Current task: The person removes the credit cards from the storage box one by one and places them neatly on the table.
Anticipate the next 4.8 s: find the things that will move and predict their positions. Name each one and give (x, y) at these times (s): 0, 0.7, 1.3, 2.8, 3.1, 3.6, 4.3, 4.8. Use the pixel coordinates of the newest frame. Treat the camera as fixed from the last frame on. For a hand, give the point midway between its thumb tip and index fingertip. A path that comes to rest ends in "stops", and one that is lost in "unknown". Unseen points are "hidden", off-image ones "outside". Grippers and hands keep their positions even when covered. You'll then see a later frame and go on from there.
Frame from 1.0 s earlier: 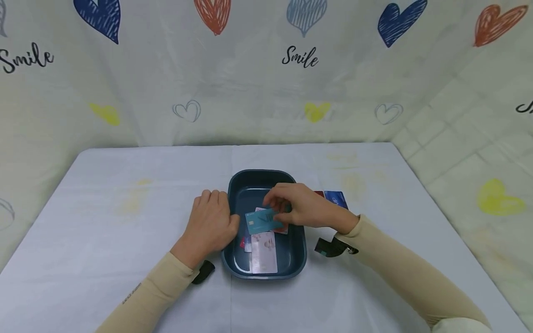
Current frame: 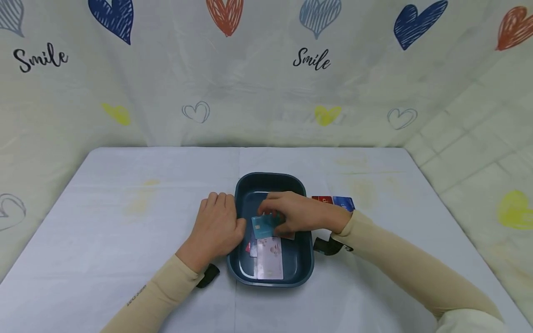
teal VIP card: (269, 226) (269, 226) (273, 228) (277, 234) (277, 234) (280, 239) (282, 239) (286, 229)
right hand: (273, 227) (271, 230) (272, 229) (275, 224) (276, 225) (281, 229) (287, 226) (297, 215)

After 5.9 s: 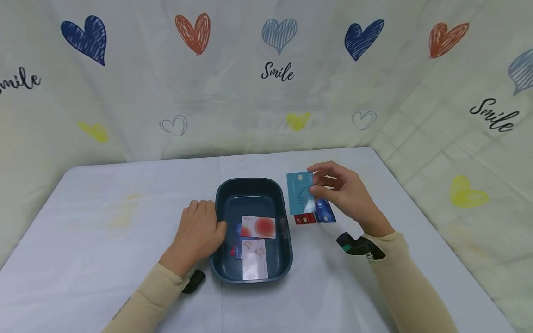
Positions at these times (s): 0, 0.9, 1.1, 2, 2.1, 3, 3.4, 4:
teal VIP card: (301, 192) (309, 189) (313, 193) (326, 204) (327, 205) (327, 211) stops
right hand: (318, 180) (324, 177) (328, 180) (339, 191) (341, 192) (340, 199) (339, 201) (343, 198)

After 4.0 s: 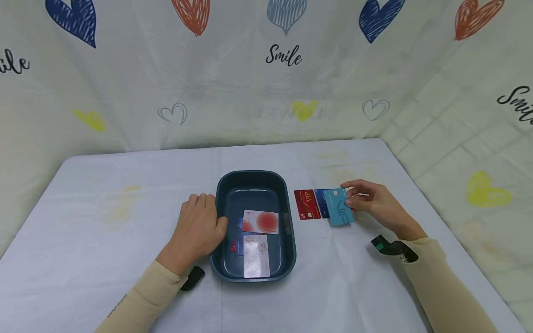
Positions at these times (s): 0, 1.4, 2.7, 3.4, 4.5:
teal VIP card: (338, 207) (348, 201) (349, 201) (349, 203) (344, 201)
right hand: (352, 194) (363, 190) (361, 193) (363, 193) (359, 189)

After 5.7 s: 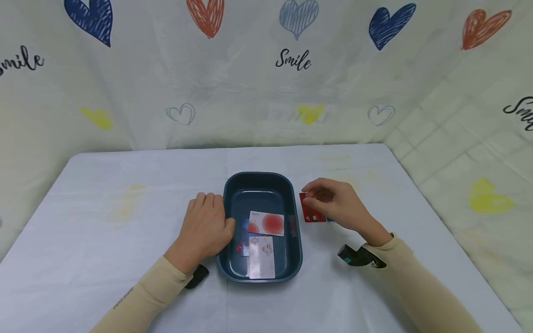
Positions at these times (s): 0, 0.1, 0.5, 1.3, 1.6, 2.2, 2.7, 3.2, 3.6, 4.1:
right hand: (313, 198) (308, 199) (291, 208) (271, 222) (267, 227) (257, 240) (257, 244) (258, 250) stops

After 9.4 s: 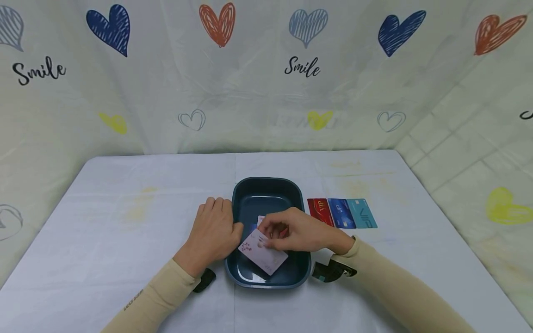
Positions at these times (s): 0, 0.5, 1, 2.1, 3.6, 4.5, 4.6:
pale pink floral card: (263, 253) (264, 251) (263, 248) (296, 230) (333, 201) (355, 202) (357, 201)
right hand: (269, 243) (271, 239) (271, 237) (311, 221) (350, 192) (370, 192) (372, 191)

